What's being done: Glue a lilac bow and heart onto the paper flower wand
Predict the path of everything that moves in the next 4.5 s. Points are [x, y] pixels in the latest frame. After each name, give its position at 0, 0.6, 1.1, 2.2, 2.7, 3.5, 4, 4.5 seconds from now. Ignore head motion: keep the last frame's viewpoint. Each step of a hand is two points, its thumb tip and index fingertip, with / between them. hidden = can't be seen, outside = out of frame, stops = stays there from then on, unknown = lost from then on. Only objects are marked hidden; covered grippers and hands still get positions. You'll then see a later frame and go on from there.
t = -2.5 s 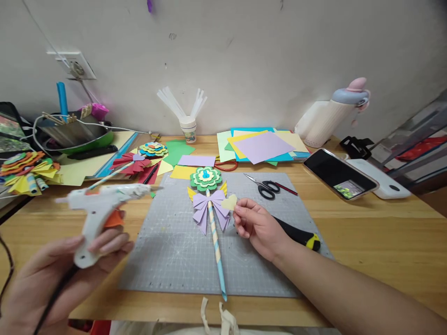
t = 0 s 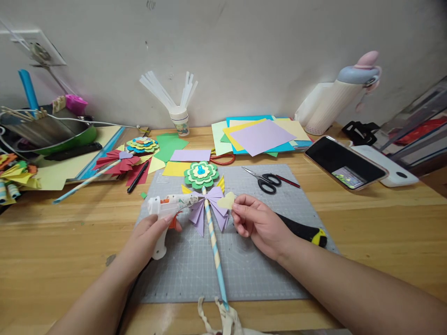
white hot glue gun: [166, 209] [166, 210] [166, 209] [169, 213] [135, 222] [69, 240] stops
pale yellow paper heart: [226, 201] [227, 201] [226, 201] [227, 201] [225, 202] [227, 203] [237, 193] [183, 170]
green paper flower wand with lilac bow: [207, 206] [207, 206] [207, 206] [207, 206] [207, 206] [207, 206] [207, 195] [191, 162]
left hand: [174, 214]/[179, 230] [175, 215]/[178, 230] [177, 216]/[176, 231] [180, 224]/[178, 236] unknown
right hand: [232, 205]/[237, 210] [232, 205]/[237, 209] [232, 205]/[237, 210] [232, 206]/[237, 210] [231, 206]/[237, 211] [233, 208]/[237, 212] [243, 200]/[245, 204] [187, 177]/[194, 189]

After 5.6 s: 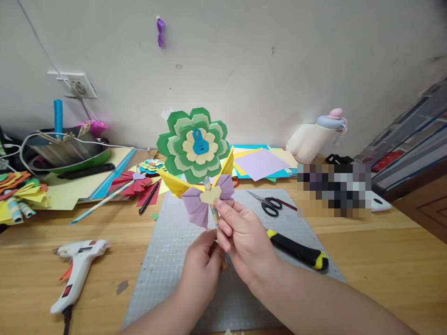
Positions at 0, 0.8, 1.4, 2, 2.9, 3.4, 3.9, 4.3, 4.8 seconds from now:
pale yellow paper heart: [211, 195] [204, 189] [213, 201] [222, 251] stops
green paper flower wand with lilac bow: [208, 188] [204, 189] [215, 207] [221, 251] stops
left hand: [223, 242]/[225, 250] [229, 239]/[229, 241] [248, 258]/[245, 272] [191, 258]/[200, 256] [209, 265]/[217, 254] [216, 251]/[220, 248] [218, 252]/[221, 247] [212, 258]/[216, 250] [212, 255]/[218, 250]
right hand: [216, 200]/[221, 215] [237, 208]/[240, 231] [231, 239]/[225, 244] [262, 269]/[265, 284] [248, 263]/[235, 252] [243, 260]/[232, 248] [239, 269]/[227, 255] unknown

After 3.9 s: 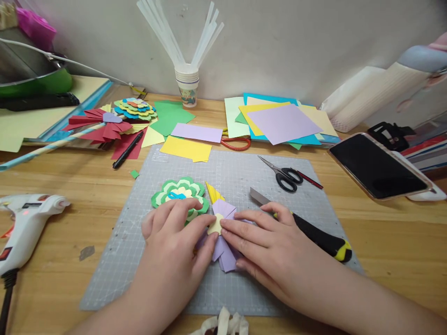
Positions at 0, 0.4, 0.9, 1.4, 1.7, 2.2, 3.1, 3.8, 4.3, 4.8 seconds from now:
left hand: [208, 230]/[214, 224] [200, 237]/[206, 228] [200, 233]/[209, 228] [201, 234]/[208, 231] [200, 234]/[208, 232] [198, 233]/[204, 226] [201, 235]/[213, 227] stops

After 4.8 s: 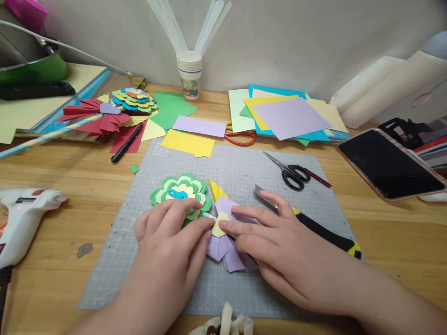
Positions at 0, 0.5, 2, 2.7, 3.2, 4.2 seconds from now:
pale yellow paper heart: [220, 224] [222, 225] [248, 105] [240, 109] [238, 112] [243, 111]
green paper flower wand with lilac bow: [217, 221] [219, 224] [249, 95] [235, 96] [236, 99] [245, 100]
left hand: [204, 232]/[216, 224] [189, 230]/[202, 224] [262, 101]/[252, 104] [256, 98]/[250, 115] [259, 96]/[248, 111] [266, 108]/[242, 109]
right hand: [258, 256]/[241, 258] [272, 263]/[288, 264] [240, 181]/[219, 190] [233, 184]/[214, 190] [233, 181]/[214, 189] [233, 181]/[216, 187]

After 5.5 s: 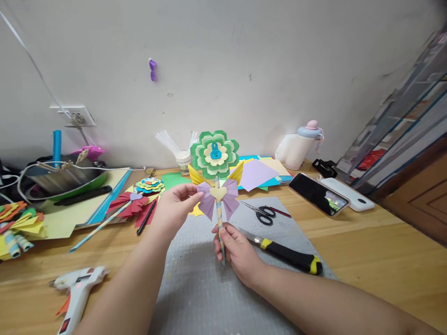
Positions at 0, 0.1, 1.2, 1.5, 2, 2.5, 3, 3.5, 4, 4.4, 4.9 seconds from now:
left hand: [207, 193]/[203, 194] [206, 193]/[202, 195] [199, 189]/[198, 193] [195, 186]/[197, 194] [203, 190]/[200, 197] [205, 191]/[204, 200] [203, 193]/[202, 201] [205, 195]/[207, 189] [216, 204]/[214, 189] [213, 202]/[213, 191] [211, 201]/[212, 192]

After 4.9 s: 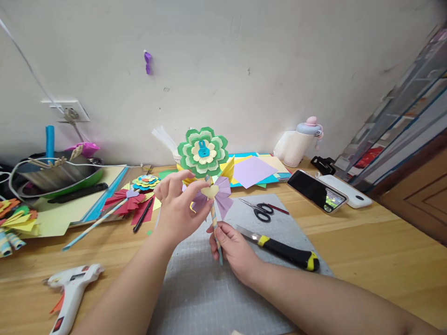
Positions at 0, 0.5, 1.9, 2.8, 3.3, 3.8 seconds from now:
pale yellow paper heart: [210, 192] [209, 192] [208, 191] [209, 192] [230, 178] [218, 178]
green paper flower wand with lilac bow: [210, 188] [208, 188] [207, 188] [209, 188] [230, 176] [218, 176]
right hand: [217, 226]/[210, 234] [215, 227]/[209, 235] [216, 226]/[209, 234] [216, 227]/[209, 234] [229, 214]/[222, 221] [224, 219]/[220, 225]

